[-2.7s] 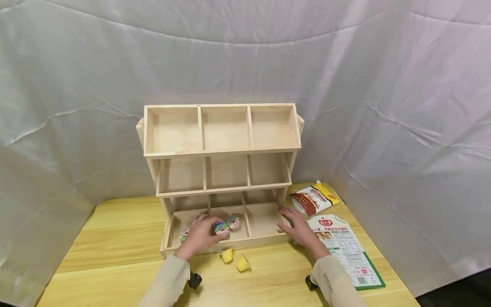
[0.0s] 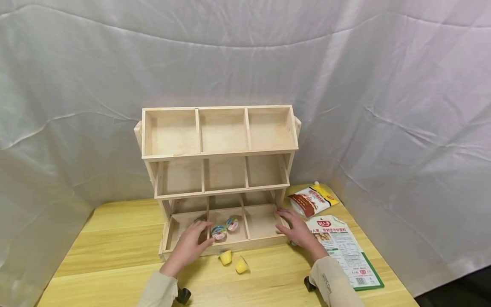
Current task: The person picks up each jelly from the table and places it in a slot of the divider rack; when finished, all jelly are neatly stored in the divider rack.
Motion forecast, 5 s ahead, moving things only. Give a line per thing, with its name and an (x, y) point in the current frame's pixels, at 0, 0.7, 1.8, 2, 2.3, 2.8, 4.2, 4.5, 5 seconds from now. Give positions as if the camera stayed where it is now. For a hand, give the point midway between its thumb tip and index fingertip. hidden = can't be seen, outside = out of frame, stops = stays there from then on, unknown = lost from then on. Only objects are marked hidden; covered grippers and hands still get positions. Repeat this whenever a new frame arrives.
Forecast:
yellow jelly cup: (242, 265) (242, 265) (242, 265) (242, 265) (241, 267) (243, 266) (256, 216) stops
right hand: (277, 218) (277, 218) (245, 255) (241, 260) (240, 264) (241, 264) (255, 216) stops

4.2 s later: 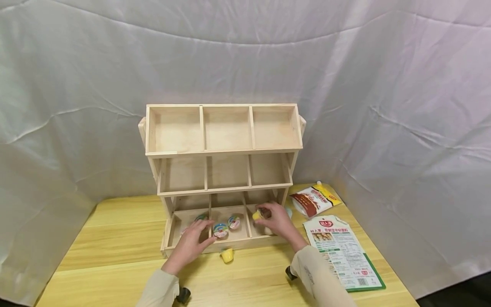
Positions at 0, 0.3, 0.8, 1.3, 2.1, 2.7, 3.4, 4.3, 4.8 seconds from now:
left hand: (217, 230) (217, 229) (217, 230) (216, 230) (178, 231) stops
right hand: (257, 215) (256, 215) (254, 216) (253, 217) (254, 217) (254, 218) (249, 217) (227, 260) (228, 263)

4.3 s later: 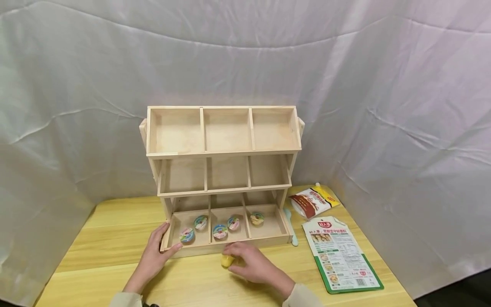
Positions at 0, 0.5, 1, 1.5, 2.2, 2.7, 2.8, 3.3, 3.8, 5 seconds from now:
yellow jelly cup: (228, 260) (226, 265) (226, 267) (234, 259) (256, 231) (265, 224) (265, 224) (270, 223) stops
right hand: (226, 261) (228, 264) (228, 264) (235, 257) (257, 229) (266, 224) stops

